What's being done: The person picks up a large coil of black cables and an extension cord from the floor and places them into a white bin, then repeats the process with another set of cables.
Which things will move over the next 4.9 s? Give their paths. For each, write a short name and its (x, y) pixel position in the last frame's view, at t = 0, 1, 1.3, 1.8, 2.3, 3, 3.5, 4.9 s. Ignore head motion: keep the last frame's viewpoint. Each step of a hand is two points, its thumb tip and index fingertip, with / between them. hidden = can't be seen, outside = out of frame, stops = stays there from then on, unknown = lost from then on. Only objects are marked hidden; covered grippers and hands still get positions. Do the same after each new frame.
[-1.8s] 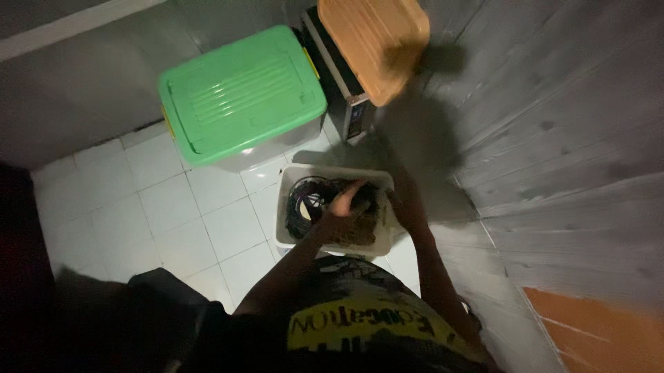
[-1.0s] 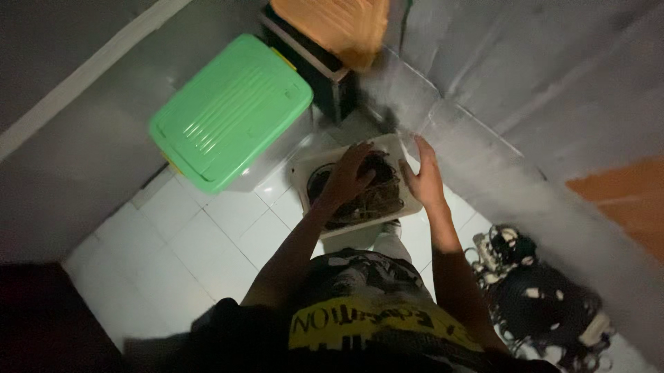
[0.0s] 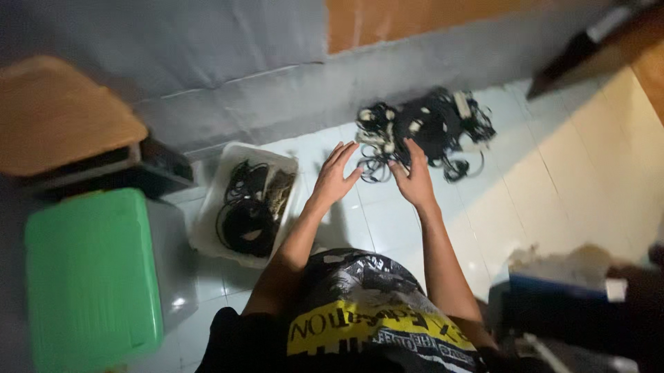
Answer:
left hand: (360, 169)/(355, 143) (482, 181)/(489, 156) (489, 153)/(496, 127) (500, 112)/(510, 79) (521, 80)/(528, 45) (532, 72)/(528, 38) (512, 69)/(508, 39) (444, 169)/(444, 154)
right hand: (391, 163)/(406, 138) (511, 187)/(534, 172) (519, 159)/(543, 143) (520, 117)/(546, 98) (536, 86)/(558, 63) (554, 58)/(566, 30) (544, 59)/(546, 41) (455, 157)/(457, 143)

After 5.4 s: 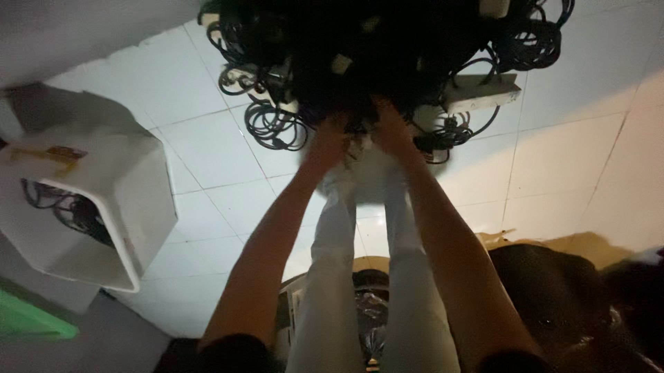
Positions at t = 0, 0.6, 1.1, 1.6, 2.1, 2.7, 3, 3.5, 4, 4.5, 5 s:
left hand: (348, 134)/(343, 111) (341, 120)/(323, 107) (341, 118)/(322, 104) (351, 124)/(329, 111) (375, 159)/(353, 145) (400, 234)/(383, 211) (407, 292)/(391, 248) outside outside/(125, 347) outside/(245, 371) outside
right hand: (374, 127)/(378, 96) (357, 126)/(366, 99) (342, 135)/(361, 105) (343, 148)/(358, 115) (361, 177)/(374, 151) (379, 248)/(389, 247) (381, 329)/(398, 295) outside outside outside unknown

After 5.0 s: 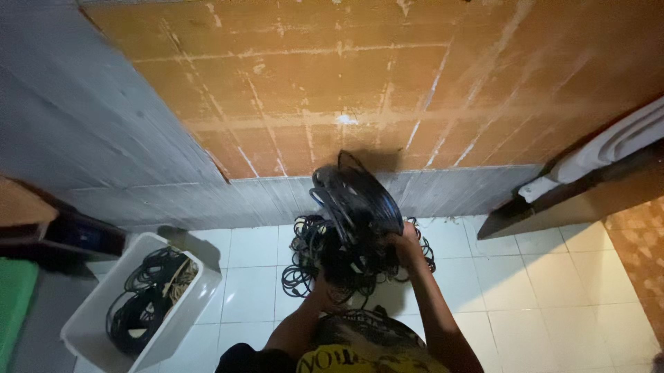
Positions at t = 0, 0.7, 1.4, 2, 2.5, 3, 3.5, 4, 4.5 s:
left hand: (348, 259)/(349, 265) (336, 256)/(332, 258) (304, 229)/(289, 223) (327, 201)/(358, 211) (340, 205)/(355, 205) (374, 240)/(371, 229) (372, 264)/(369, 246) (318, 235)/(291, 231) (315, 225)/(326, 232)
right hand: (385, 234)/(381, 231) (380, 235)/(381, 233) (373, 240)/(374, 224) (362, 244)/(365, 223) (351, 236)/(357, 224) (349, 199)/(366, 213) (354, 223)/(359, 225) (371, 237)/(369, 225) (375, 248)/(365, 228)

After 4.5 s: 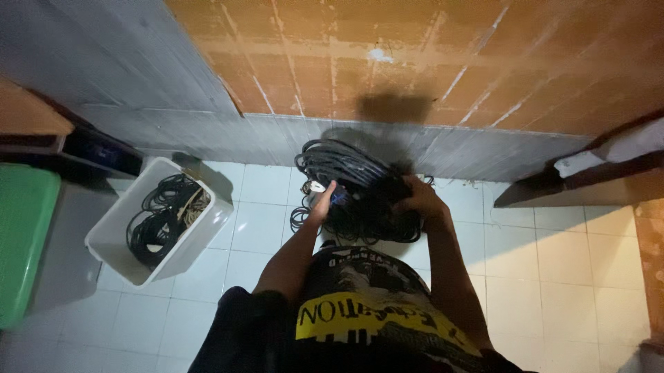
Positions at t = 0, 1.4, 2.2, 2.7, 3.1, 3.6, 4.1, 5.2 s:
left hand: (334, 180)/(343, 188) (328, 223)/(324, 217) (330, 209)/(334, 203) (332, 194)/(338, 207) (342, 195)/(348, 211) (334, 194)/(350, 200) (350, 191)/(362, 196) (377, 210)/(374, 218)
right hand: (397, 212)/(388, 190) (405, 217)/(396, 188) (404, 206)/(399, 185) (384, 205)/(390, 183) (379, 205)/(396, 179) (381, 204)/(398, 181) (368, 212)/(364, 199) (380, 208)/(376, 211)

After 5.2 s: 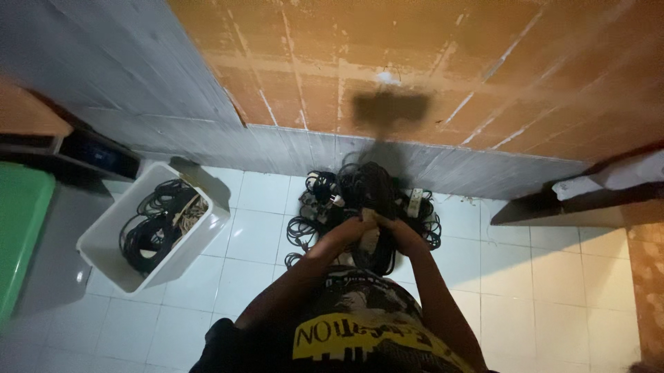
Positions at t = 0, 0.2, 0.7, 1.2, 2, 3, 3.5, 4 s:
left hand: (376, 222)/(372, 230) (381, 230)/(379, 220) (384, 232)/(376, 205) (379, 227)/(378, 213) (373, 230)/(371, 206) (363, 233)/(378, 210) (364, 228)/(371, 197) (312, 227)/(297, 214)
right hand: (378, 220)/(374, 222) (379, 217)/(377, 225) (383, 210)/(374, 210) (378, 212)/(376, 208) (370, 233)/(372, 198) (365, 231)/(377, 199) (366, 221)/(373, 195) (357, 221)/(361, 194)

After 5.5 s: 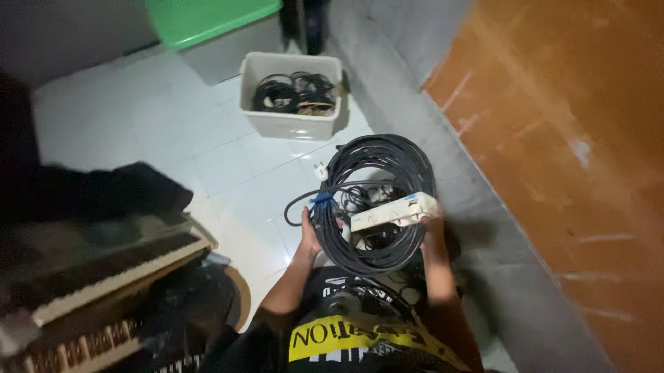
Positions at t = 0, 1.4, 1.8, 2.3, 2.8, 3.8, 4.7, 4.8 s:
left hand: (302, 206)/(335, 204) (217, 238)/(242, 230) (208, 227)/(233, 219) (213, 207)/(235, 202) (213, 202)/(234, 199) (208, 154)/(221, 156) (211, 156)/(218, 151) (209, 157)/(215, 153)
right hand: (421, 217)/(419, 197) (326, 207)/(326, 203) (326, 180)/(313, 184) (334, 167)/(318, 168) (335, 172)/(323, 169) (300, 184)/(313, 163) (290, 174)/(290, 172) (292, 172)/(294, 171)

